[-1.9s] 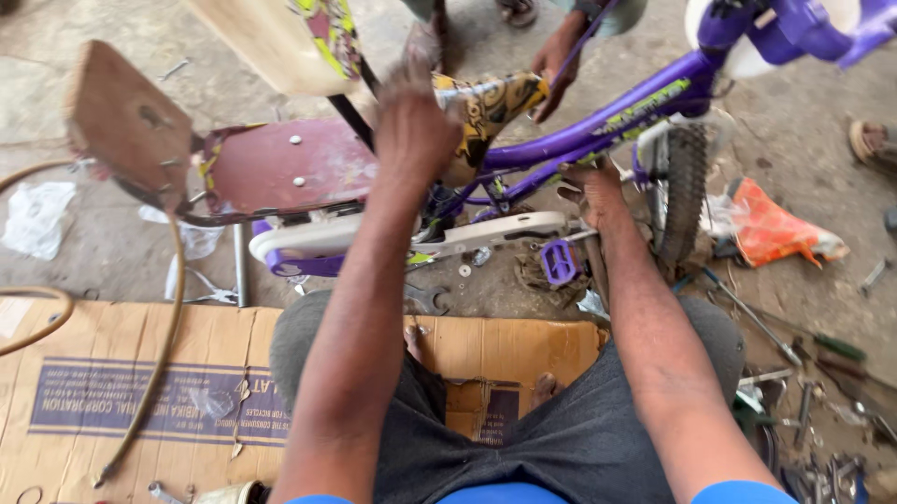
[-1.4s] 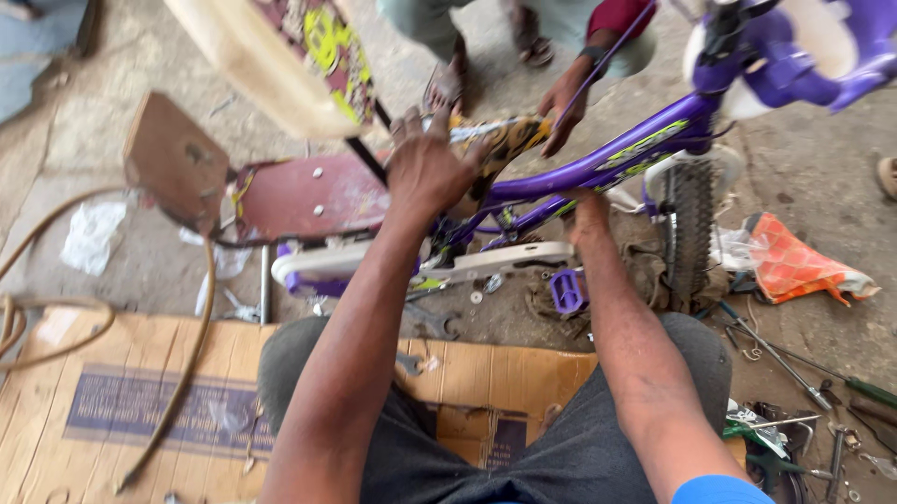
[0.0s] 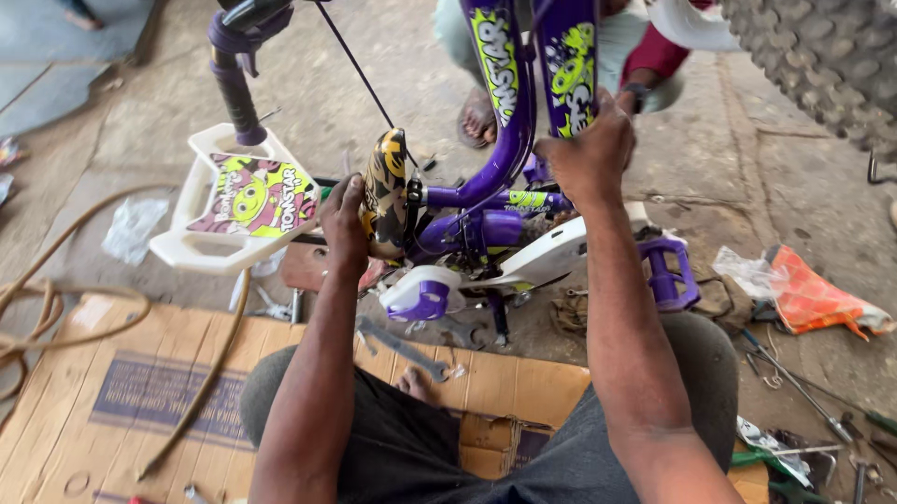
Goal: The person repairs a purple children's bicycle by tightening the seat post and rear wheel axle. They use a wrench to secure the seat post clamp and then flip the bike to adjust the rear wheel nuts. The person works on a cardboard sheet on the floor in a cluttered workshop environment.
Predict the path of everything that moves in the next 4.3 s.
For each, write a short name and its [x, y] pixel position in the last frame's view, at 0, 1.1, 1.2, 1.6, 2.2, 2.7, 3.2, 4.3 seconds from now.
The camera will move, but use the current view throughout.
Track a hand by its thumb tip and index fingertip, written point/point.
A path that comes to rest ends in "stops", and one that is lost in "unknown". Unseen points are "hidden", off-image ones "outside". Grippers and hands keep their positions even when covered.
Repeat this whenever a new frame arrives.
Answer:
purple children's bicycle: [498, 196] [415, 213] [413, 226] [421, 205] [423, 211] [411, 193] [384, 158] [355, 164]
left hand: [355, 183]/[363, 178] [336, 154]/[349, 142] [339, 156]/[350, 145] [323, 148]/[334, 139] [364, 153]/[358, 163] [332, 142]/[331, 147] [279, 144]/[281, 150] [292, 158]/[297, 158]
right hand: [541, 142]/[568, 107] [371, 148]/[379, 123] [372, 148]/[379, 118] [432, 354]/[423, 343] [484, 308]/[501, 307] [487, 279]/[495, 269] [616, 187]/[648, 181] [592, 133]/[614, 128]

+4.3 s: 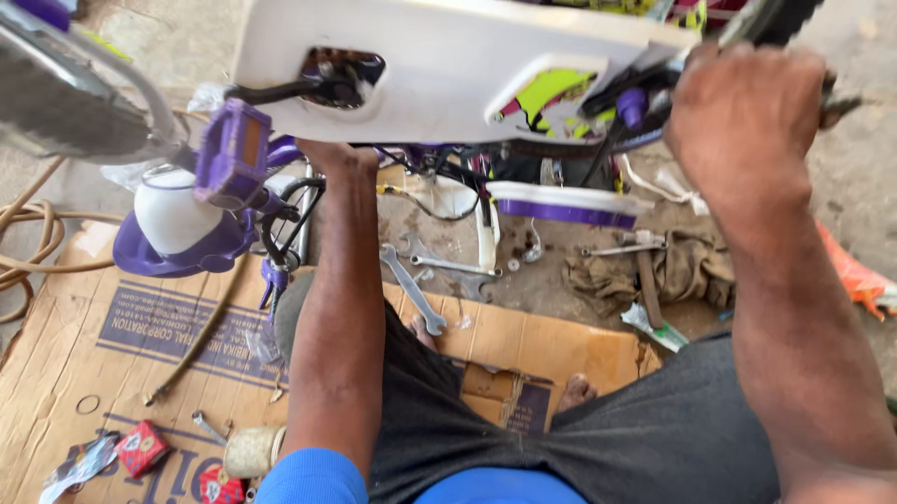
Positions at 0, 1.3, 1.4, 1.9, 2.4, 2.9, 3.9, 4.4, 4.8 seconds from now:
purple children's bicycle: [413, 98] [437, 115] [449, 111] [441, 138] [388, 120] [389, 122] [391, 105] [388, 107] [383, 109]
left hand: [330, 87]/[334, 88] [356, 112]/[373, 116] [367, 116]/[378, 114] [386, 134]/[397, 127] [53, 143]/[57, 140] outside outside outside outside
right hand: [702, 81]/[724, 78] [704, 162]/[744, 137] [721, 154]/[758, 125] [759, 322]/[781, 277] [768, 245]/[764, 208] [724, 263]/[738, 253] [768, 303]/[749, 284] [751, 311]/[724, 295] [801, 297]/[790, 287]

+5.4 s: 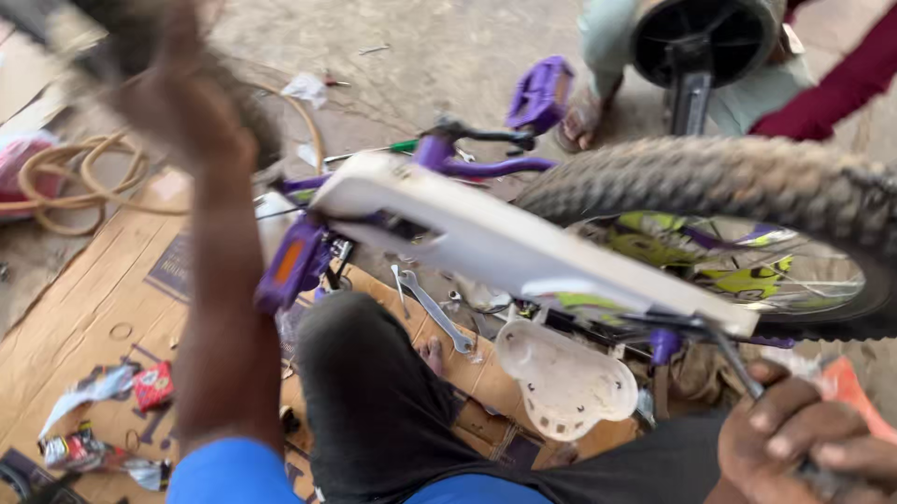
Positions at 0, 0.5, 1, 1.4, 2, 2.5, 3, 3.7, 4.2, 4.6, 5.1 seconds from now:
purple children's bicycle: [469, 231] [500, 265] [508, 287] [508, 292] [495, 307] [502, 311] [520, 311] [510, 277] [479, 270] [497, 297] [487, 305]
purple axle nut cap: [664, 344] [664, 344] hidden hidden hidden hidden hidden [692, 448] [665, 442] [599, 477] outside
left hand: [174, 3]/[112, 4] [419, 273]/[388, 231] [591, 373]/[568, 336] [590, 389]/[561, 347] [571, 414]/[541, 395] [544, 422]/[527, 409] [601, 371]/[586, 362] [592, 267]/[564, 281] [628, 292]/[605, 296] [657, 335]/[651, 326] [649, 323]/[639, 315]
right hand: [842, 472]/[816, 453] outside outside outside outside outside [713, 471]/[662, 446] [641, 380]/[687, 385] [642, 368]/[680, 383] [666, 371]/[681, 382] [485, 463]/[516, 466]

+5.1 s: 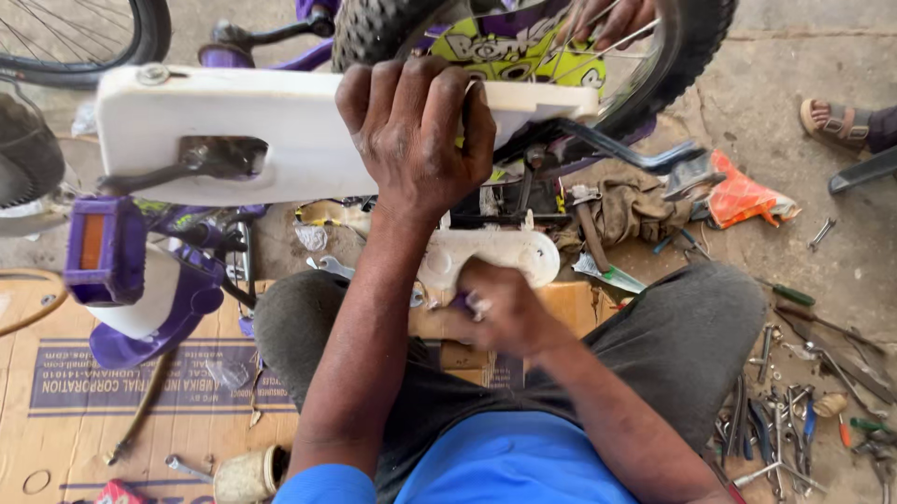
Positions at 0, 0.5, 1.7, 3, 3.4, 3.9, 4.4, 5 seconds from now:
purple children's bicycle: [329, 140] [361, 136] [325, 108] [344, 112] [346, 125] [360, 121] [373, 117] [369, 123]
purple axle nut cap: [464, 301] [608, 227] hidden hidden hidden hidden hidden hidden
steel ring spanner: hidden hidden hidden hidden hidden [687, 274] [573, 200] [611, 205]
left hand: [476, 77]/[461, 69] [485, 137]/[495, 68] [542, 98]/[492, 50] [542, 115]/[509, 41] [542, 115]/[502, 59] [530, 151]/[524, 45] [530, 167]/[538, 43] [547, 155]/[538, 48]
right hand: [438, 318]/[467, 306] [592, 224]/[594, 219] [478, 218]/[485, 204] [481, 290]/[478, 273] [470, 330]/[466, 313] [607, 271]/[612, 258] [549, 194]/[541, 186] [629, 206]/[626, 207]

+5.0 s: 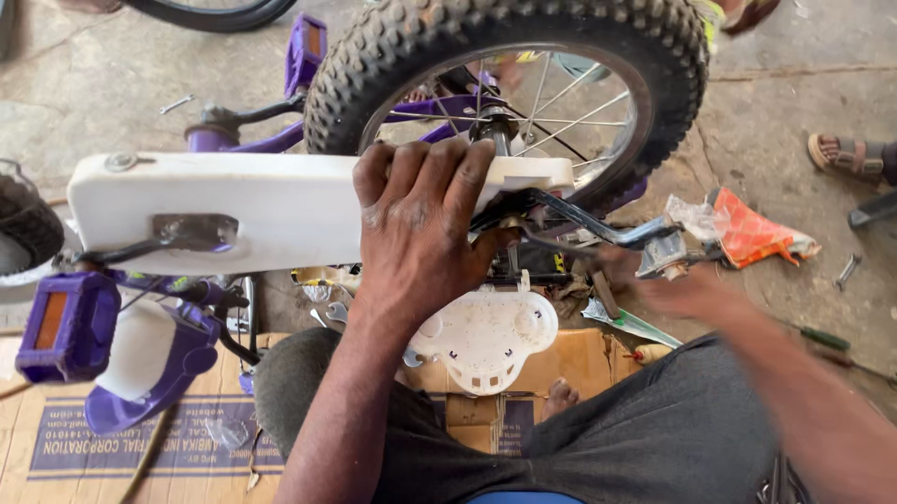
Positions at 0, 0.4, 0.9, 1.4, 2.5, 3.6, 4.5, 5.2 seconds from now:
steel ring spanner: [596, 256] [620, 246] [520, 275] [618, 245] [513, 271] [529, 282] [657, 227] [518, 305]
left hand: [510, 227]/[485, 136] [503, 238]/[482, 137] [518, 240]/[483, 138] [511, 246]/[488, 147] [485, 230]/[488, 208] [509, 229]/[523, 206] [503, 240]/[516, 217] [517, 231]/[521, 211]
right hand: [614, 257]/[612, 257] [547, 252]/[554, 219] [492, 284]/[483, 269] [606, 266]/[601, 240] [498, 250]/[484, 258] [533, 285]/[523, 274] [565, 263]/[577, 242] [510, 286]/[502, 285]

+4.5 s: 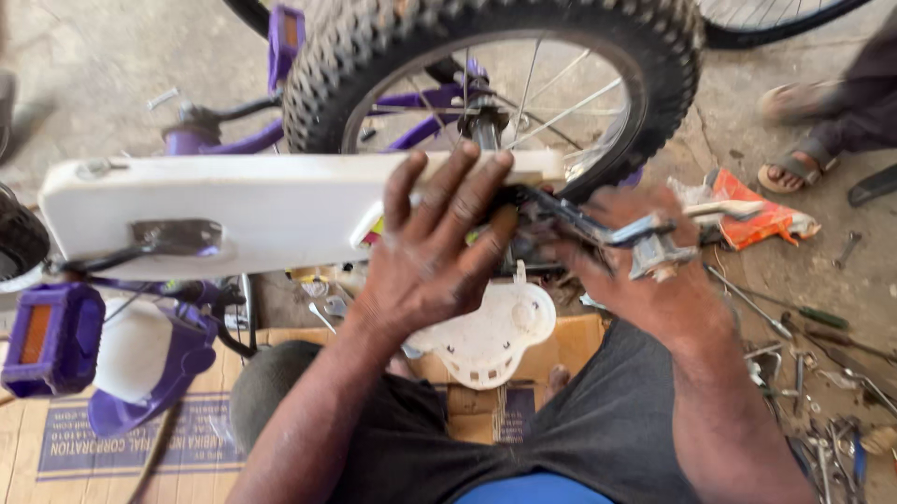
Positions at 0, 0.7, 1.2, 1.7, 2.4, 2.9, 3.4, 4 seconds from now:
steel ring spanner: [659, 217] [517, 298] [528, 282] [540, 263] [567, 261] [521, 256] [510, 251] [573, 243]
left hand: [501, 233]/[514, 209] [515, 224]/[519, 203] [527, 222]/[494, 192] [509, 231]/[493, 189] [500, 239]/[502, 210] [491, 229]/[492, 215] [501, 231]/[494, 214] [511, 232]/[532, 217]
right hand: [565, 256]/[577, 234] [509, 278]/[501, 278] [472, 287]/[476, 258] [521, 258]/[504, 250] [548, 260]/[539, 274] [509, 251]/[496, 263] [507, 248]/[488, 230] [558, 242]/[544, 237]

